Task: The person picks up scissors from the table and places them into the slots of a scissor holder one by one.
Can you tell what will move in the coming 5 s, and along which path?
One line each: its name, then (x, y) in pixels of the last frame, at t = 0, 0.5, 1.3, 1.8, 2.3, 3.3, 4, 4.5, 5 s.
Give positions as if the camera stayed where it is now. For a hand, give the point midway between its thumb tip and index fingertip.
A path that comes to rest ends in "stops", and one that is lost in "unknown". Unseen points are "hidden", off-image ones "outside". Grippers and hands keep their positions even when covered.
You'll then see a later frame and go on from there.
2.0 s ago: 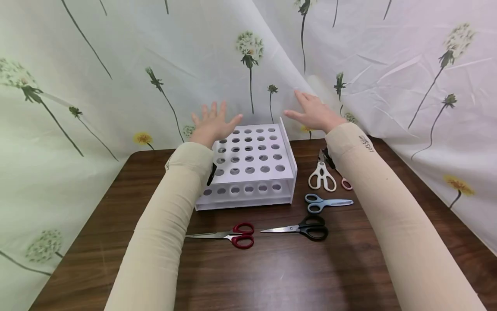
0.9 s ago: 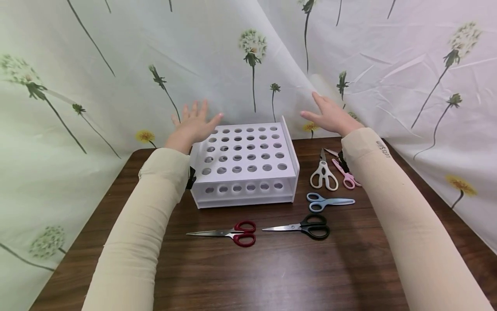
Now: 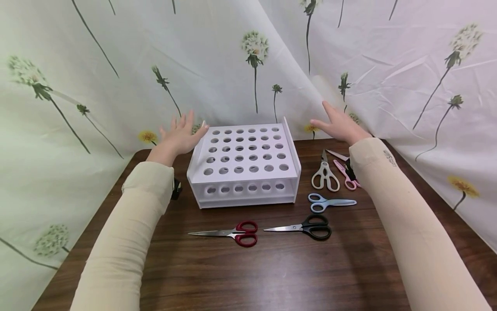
right hand: (307, 110) (312, 118) (316, 130) (318, 138) (316, 152) (316, 167) (315, 177) (317, 179) (322, 182)

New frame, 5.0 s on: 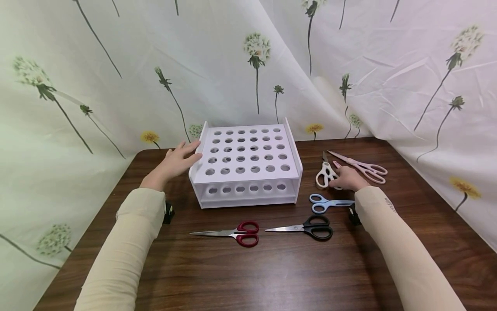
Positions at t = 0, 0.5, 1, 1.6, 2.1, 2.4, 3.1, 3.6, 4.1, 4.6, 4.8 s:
white-handled scissors: (326, 169) (327, 168) (330, 166) (337, 146) (335, 131) (334, 119) (326, 99) (321, 88) (315, 86) (306, 89) (304, 91)
right hand: (323, 183) (326, 175) (328, 169) (333, 153) (336, 136) (336, 127) (333, 107) (328, 93) (325, 89) (318, 88) (314, 88)

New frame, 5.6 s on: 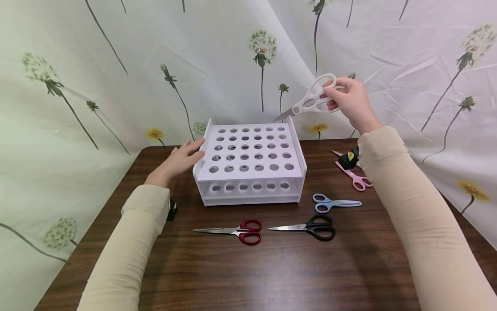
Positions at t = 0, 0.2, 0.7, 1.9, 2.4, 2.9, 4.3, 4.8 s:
white-handled scissors: (305, 104) (305, 106) (305, 113) (297, 124) (294, 127) (293, 129) (288, 133) (289, 134)
right hand: (312, 90) (311, 91) (309, 95) (296, 101) (297, 104) (295, 106) (286, 112) (291, 109)

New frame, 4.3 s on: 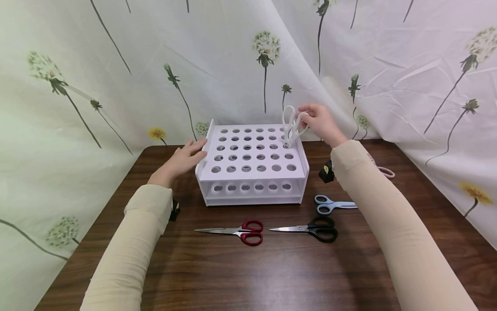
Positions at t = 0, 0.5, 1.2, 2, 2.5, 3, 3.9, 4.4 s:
right hand: (289, 113) (294, 110) (311, 106) (333, 107) (344, 114) (351, 124) (355, 148) (355, 157)

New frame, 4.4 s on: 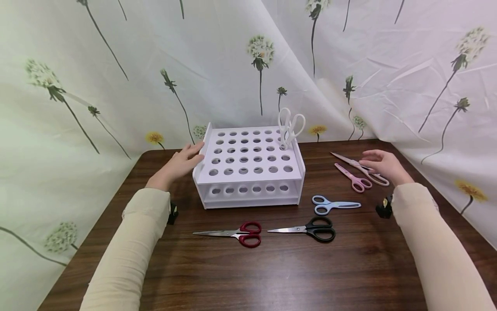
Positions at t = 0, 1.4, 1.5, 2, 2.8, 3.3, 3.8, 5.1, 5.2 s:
small pink scissors: (353, 178) (353, 179) (353, 178) (353, 179) (355, 175) (356, 164) (354, 150) (329, 120) (327, 119)
right hand: (351, 157) (348, 181) (347, 182) (349, 183) (350, 181) (349, 171) (347, 156) (325, 127) (323, 126)

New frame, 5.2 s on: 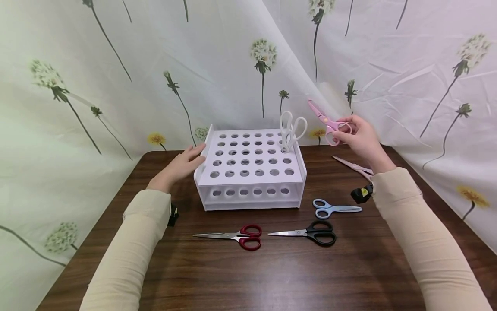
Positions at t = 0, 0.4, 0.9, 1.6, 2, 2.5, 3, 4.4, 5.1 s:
small pink scissors: (329, 123) (323, 122) (317, 121) (309, 127) (307, 130) (305, 134) (303, 138) (295, 146) (292, 149)
right hand: (325, 129) (318, 125) (315, 121) (310, 121) (308, 122) (304, 124) (302, 127) (293, 133) (285, 142)

